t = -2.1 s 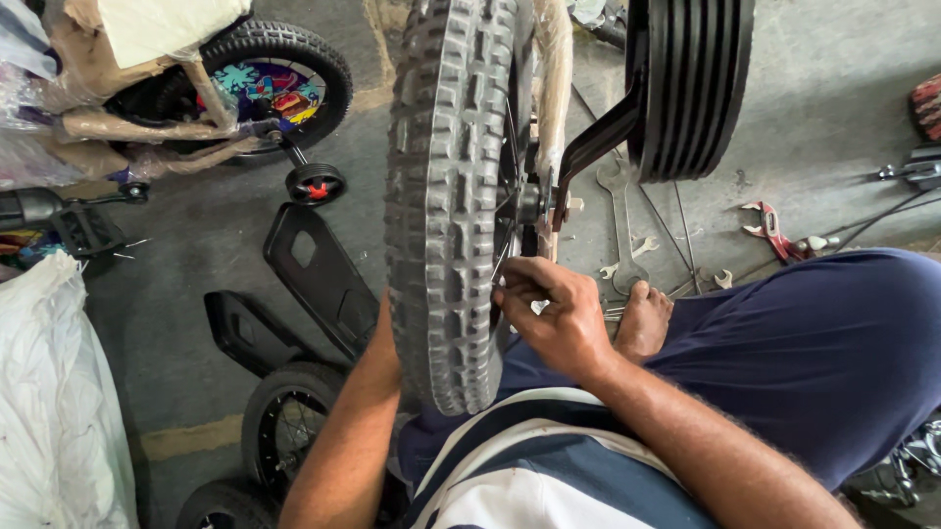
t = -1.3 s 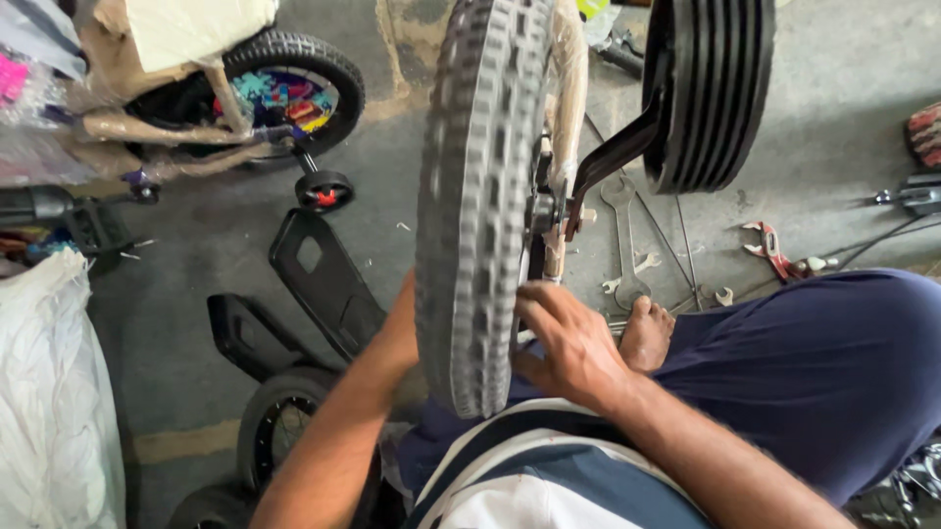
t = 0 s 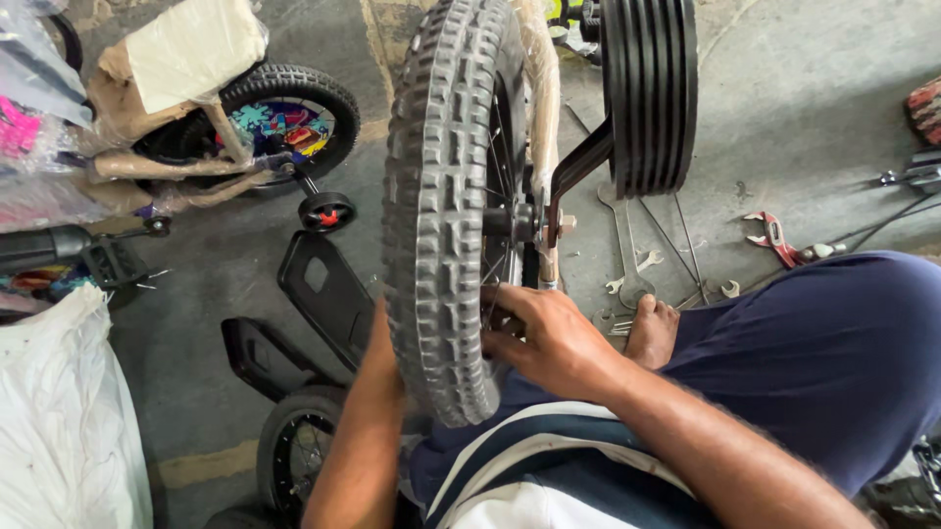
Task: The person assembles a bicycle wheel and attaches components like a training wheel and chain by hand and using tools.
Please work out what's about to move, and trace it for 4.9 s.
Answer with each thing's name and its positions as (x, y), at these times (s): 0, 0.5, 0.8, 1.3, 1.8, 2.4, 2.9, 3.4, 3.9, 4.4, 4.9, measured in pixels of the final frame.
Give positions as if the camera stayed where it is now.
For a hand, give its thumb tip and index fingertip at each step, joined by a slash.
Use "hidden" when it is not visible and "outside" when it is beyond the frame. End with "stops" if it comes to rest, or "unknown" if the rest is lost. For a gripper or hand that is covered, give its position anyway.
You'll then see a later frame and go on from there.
child's bicycle with black spoked wheel: (478, 215) (486, 214) (481, 214) (488, 213) (488, 209) (477, 209) (475, 211) (467, 212) (458, 212) (472, 211) (486, 226)
round metal spoke wrench: hidden (514, 289) (500, 287) (498, 295) (497, 304) (487, 314) (482, 316) (472, 308) (481, 264) (492, 276) (492, 328)
left hand: (451, 282)/(454, 257) (480, 282)/(486, 258) (479, 282)/(485, 258) (480, 284)/(488, 261) (483, 293)/(500, 273) (485, 301)/(505, 280) (486, 293)/(492, 269) (469, 290)/(484, 266) (467, 264)/(477, 238) (461, 244)/(481, 220) (474, 297)/(503, 276)
right hand: (483, 344)/(477, 298) (513, 311)/(513, 272) (497, 304)/(505, 277) (512, 316)/(505, 285) (519, 376)/(512, 316) (513, 388)/(505, 328) (510, 389)/(504, 329) (503, 399)/(502, 333) (499, 401)/(499, 340) (516, 371)/(506, 308) (482, 443)/(493, 354)

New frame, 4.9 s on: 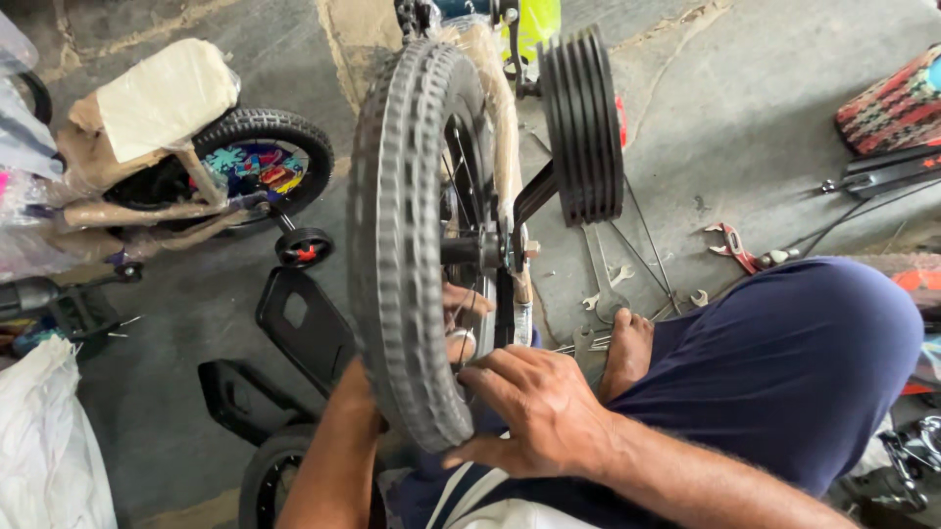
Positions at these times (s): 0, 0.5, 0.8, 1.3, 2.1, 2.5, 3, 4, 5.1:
child's bicycle with black spoked wheel: (448, 247) (443, 232) (448, 231) (431, 227) (443, 233) (445, 233) (447, 238) stops
round metal spoke wrench: (463, 347) (458, 344) (483, 321) (521, 286) hidden hidden hidden hidden hidden
left hand: (443, 318)/(470, 295) (430, 351)/(443, 328) (353, 299)/(361, 271) (367, 389)/(373, 232) (267, 243)/(314, 184) (316, 356)/(383, 263) (279, 265)/(320, 220) (331, 366)/(368, 330) (485, 412)/(454, 370)
right hand: (460, 464)/(464, 373) (474, 347)/(464, 305) (462, 358)/(457, 309) (519, 300)/(515, 265) (491, 266)/(497, 257) (490, 265)/(494, 257) (492, 267)/(500, 264) (490, 262)/(495, 256) (496, 269)/(506, 263)

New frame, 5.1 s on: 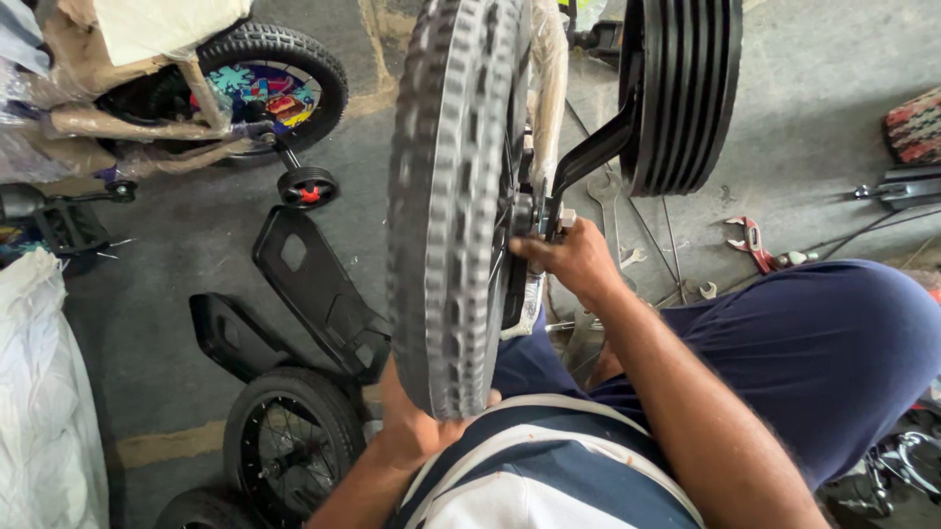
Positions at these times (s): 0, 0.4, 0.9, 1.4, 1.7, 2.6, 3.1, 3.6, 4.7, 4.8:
round metal spoke wrench: hidden (548, 281) (534, 278) (529, 286) (517, 283) hidden hidden hidden hidden (511, 275)
left hand: (500, 393)/(473, 346) (455, 296)/(417, 254) (480, 261)/(482, 241) (471, 261)/(474, 244) (476, 259)/(477, 241) (472, 259)/(476, 246) (495, 273)/(495, 256) (495, 310)/(498, 295) (459, 284)/(467, 273) (452, 283)/(461, 273)
right hand: (520, 249)/(530, 245) (546, 278)/(542, 260) (527, 279)/(514, 268) (524, 281)/(510, 279) (516, 273)/(503, 266) (505, 276)/(503, 258) (502, 340)/(498, 279) (502, 369)/(498, 310) (488, 293)/(500, 248) (502, 300)/(517, 253)

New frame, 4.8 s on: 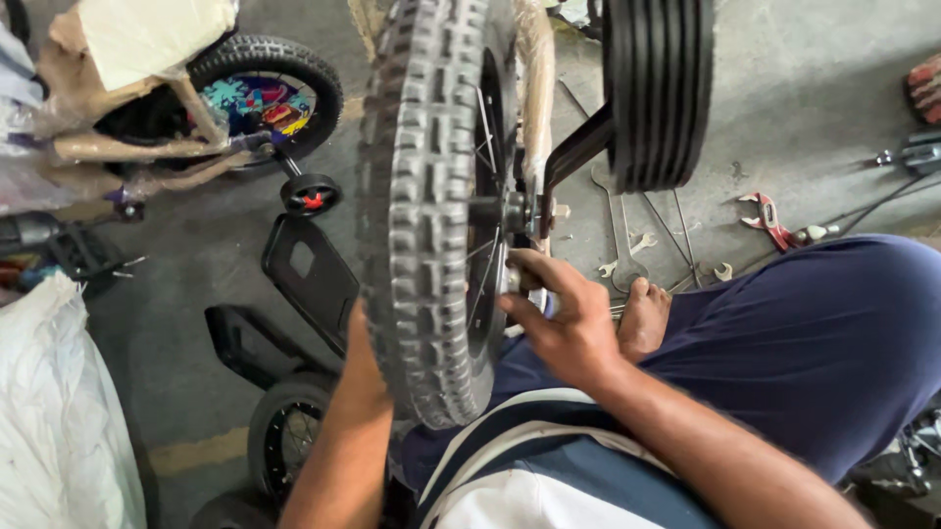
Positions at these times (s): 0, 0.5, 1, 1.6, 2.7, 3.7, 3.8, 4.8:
child's bicycle with black spoked wheel: (462, 210) (459, 207) (472, 208) (473, 204) (475, 203) (467, 197) (441, 199) (481, 185)
left hand: (449, 293)/(457, 281) (453, 284)/(461, 275) (451, 284)/(459, 276) (445, 276)/(458, 261) (455, 340)/(481, 310) (314, 365)/(381, 171) (330, 385)/(384, 186) (275, 288)/(392, 166)
right hand: (503, 304)/(515, 255) (498, 311)/(496, 265) (495, 296)/(495, 270) (494, 300)/(496, 279) (497, 434)/(489, 378) (516, 305)/(524, 296) (547, 283)/(548, 277) (527, 219)/(538, 199)

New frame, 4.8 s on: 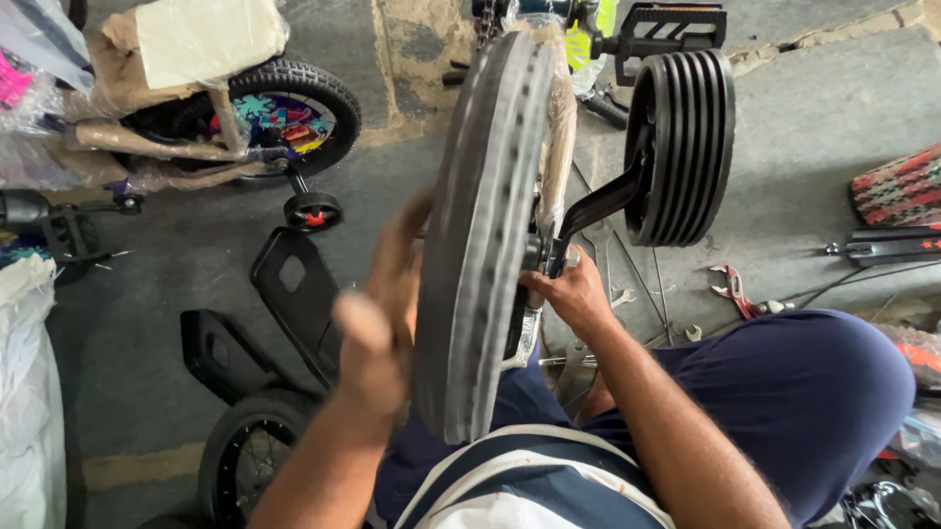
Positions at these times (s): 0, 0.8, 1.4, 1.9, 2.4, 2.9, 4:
child's bicycle with black spoked wheel: (500, 242) (494, 242) (499, 238) (541, 199) (542, 250) (556, 247) (585, 237)
left hand: (348, 317)/(440, 219) (348, 275)/(424, 199) (426, 278)/(418, 258) (455, 264)/(442, 239) (492, 278)/(474, 254) (489, 275)/(468, 259) (487, 275)/(466, 260)
right hand: (524, 275)/(534, 258) (520, 275)/(530, 258) (524, 296)/(547, 264) (616, 400)/(619, 361) (617, 444)/(622, 341) (518, 439)/(584, 384) (624, 395)/(619, 369)

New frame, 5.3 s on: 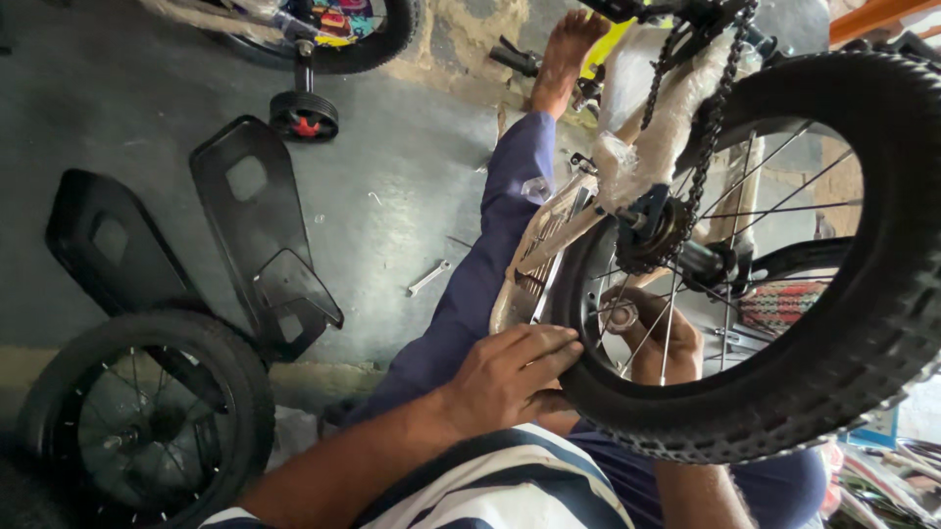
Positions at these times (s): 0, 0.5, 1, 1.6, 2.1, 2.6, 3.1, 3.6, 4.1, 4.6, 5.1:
round metal spoke wrench: (619, 313) (608, 308) (609, 309) (603, 316) (601, 312) (611, 295) (600, 276) (599, 296) (614, 291) (602, 288) (637, 295)
left hand: (571, 403)/(577, 343) (572, 408)/(573, 344) (573, 409)/(574, 346) (570, 407)/(572, 347) (543, 374)/(571, 321) (593, 446)/(598, 366) (597, 433)/(599, 354) (593, 443)/(595, 363) (591, 442)/(592, 360) (586, 447)/(592, 363) (582, 438)/(593, 354)
right hand: (618, 314)/(618, 294) (611, 328)/(628, 296) (603, 315)/(619, 294) (594, 325)/(618, 307) (613, 323)/(624, 304) (616, 300)/(621, 284) (593, 288)/(597, 261) (597, 302)/(613, 290) (610, 298)/(617, 282) (593, 302)/(616, 281) (626, 311)/(647, 278)

